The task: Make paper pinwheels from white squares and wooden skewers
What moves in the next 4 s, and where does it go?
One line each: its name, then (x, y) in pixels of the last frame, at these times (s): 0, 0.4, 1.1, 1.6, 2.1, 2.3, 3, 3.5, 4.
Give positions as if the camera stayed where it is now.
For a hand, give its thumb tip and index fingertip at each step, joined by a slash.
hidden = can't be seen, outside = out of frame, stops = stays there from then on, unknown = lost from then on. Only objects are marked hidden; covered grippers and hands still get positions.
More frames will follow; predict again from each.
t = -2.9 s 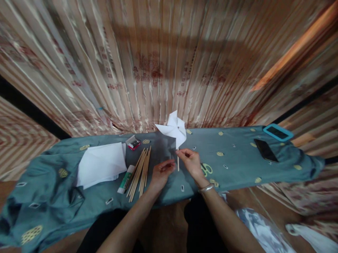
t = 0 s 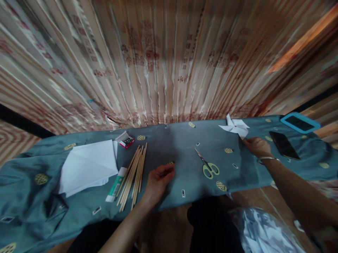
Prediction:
left hand: (176, 174)/(174, 166) (176, 178)/(176, 171) (125, 169)/(129, 166) (108, 176)/(108, 167) (105, 172)/(109, 168) (98, 172)/(105, 168) (105, 175)/(109, 172) (101, 170)/(107, 169) (102, 173)/(107, 173)
right hand: (242, 141)/(245, 145) (221, 142)/(221, 139) (149, 164)/(146, 163) (154, 166)/(151, 166) (156, 167)/(152, 167) (155, 167)/(152, 167) (156, 169)/(152, 169) (155, 171)/(151, 171) (153, 173)/(149, 173)

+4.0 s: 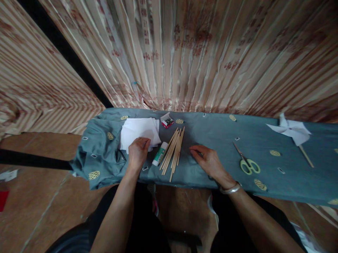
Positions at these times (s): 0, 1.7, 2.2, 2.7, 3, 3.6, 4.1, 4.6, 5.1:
white paper square: (139, 131) (139, 131) (138, 134) (139, 135) (219, 117) (205, 154) (204, 153) (200, 151) (198, 151)
right hand: (192, 151)/(187, 150) (142, 151)/(140, 152) (137, 147)/(142, 150) (152, 130)/(154, 133) (240, 125)/(242, 123) (215, 174)/(209, 172) (213, 154)/(208, 152) (208, 150)/(205, 146) (208, 149)/(205, 145)

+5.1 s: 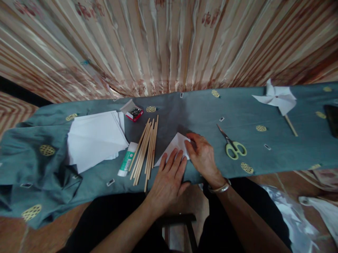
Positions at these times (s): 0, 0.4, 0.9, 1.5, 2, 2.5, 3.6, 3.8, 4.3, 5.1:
white paper square: (176, 146) (178, 146) (177, 145) (183, 149) (181, 152) (180, 153) (184, 144) (193, 152) (198, 158) (190, 165)
left hand: (188, 181)/(187, 159) (187, 181)/(185, 158) (188, 182)/(184, 158) (183, 183)/(181, 160) (167, 192)/(169, 171) (165, 193)/(169, 172) (198, 160)/(175, 134) (207, 175)/(180, 142) (186, 171)/(163, 145) (180, 182)/(186, 176)
right hand: (188, 141)/(185, 136) (188, 141)/(185, 135) (185, 144)/(183, 136) (206, 152)/(210, 137) (216, 153)/(209, 139) (200, 154)/(199, 145) (198, 171)/(198, 153) (204, 166)/(202, 148) (211, 160)/(205, 147) (204, 181)/(196, 170)

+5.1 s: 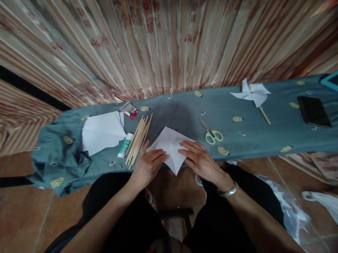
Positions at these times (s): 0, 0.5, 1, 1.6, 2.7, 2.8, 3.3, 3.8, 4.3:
white paper square: (172, 148) (170, 143) (168, 143) (167, 138) (169, 139) (169, 139) (170, 138) (172, 140) (173, 140)
left hand: (163, 160)/(169, 157) (163, 155)/(167, 152) (161, 151)/(158, 139) (177, 158)/(177, 143) (179, 160)/(175, 143) stops
right hand: (183, 160)/(178, 153) (182, 146)/(182, 147) (180, 140)/(182, 142) (179, 139)/(181, 141) (180, 138)/(181, 140) (180, 139)/(181, 140) (175, 143)/(180, 133) (175, 149)/(181, 134) (176, 148)/(181, 134)

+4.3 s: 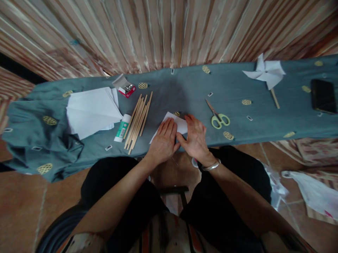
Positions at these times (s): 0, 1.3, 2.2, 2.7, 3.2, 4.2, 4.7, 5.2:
white paper square: (175, 124) (171, 130) (170, 122) (174, 124) (160, 108) (175, 105) (168, 101) (163, 105)
left hand: (181, 143)/(176, 125) (158, 165)/(152, 144) (150, 132)/(143, 118) (166, 129)/(163, 128) (146, 113)/(146, 110) (163, 109)/(163, 114) (153, 102)/(153, 99) (148, 100)/(146, 92)
right hand: (179, 132)/(185, 117) (202, 128)/(196, 116) (192, 124)/(191, 121) (202, 113)/(198, 108) (168, 119)/(169, 118) (198, 102)/(193, 103) (213, 116)/(213, 111) (219, 123)/(221, 118)

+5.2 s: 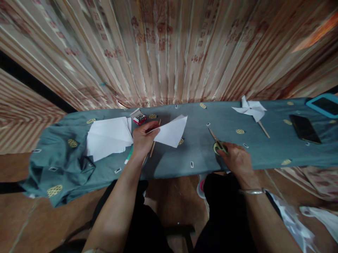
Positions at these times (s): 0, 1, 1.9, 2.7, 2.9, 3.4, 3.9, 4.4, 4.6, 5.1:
white paper square: (171, 132) (156, 113) (161, 114) (170, 120) (171, 120) (170, 121) (170, 121) (173, 123) stops
green-handled scissors: (218, 143) (188, 154) (187, 158) stops
left hand: (160, 129)/(158, 122) (145, 119)/(141, 114) (150, 122)/(147, 116) (158, 126)/(156, 120) (158, 126)/(155, 120) (158, 126)/(156, 121) (158, 126)/(155, 121) (162, 129)/(158, 123) stops
right hand: (220, 149)/(221, 144) (190, 161)/(187, 153) (190, 163)/(179, 158) (188, 164)/(180, 156) (188, 164)/(179, 156) (186, 167)/(180, 158) (185, 165)/(180, 158) (184, 163)/(180, 156) stops

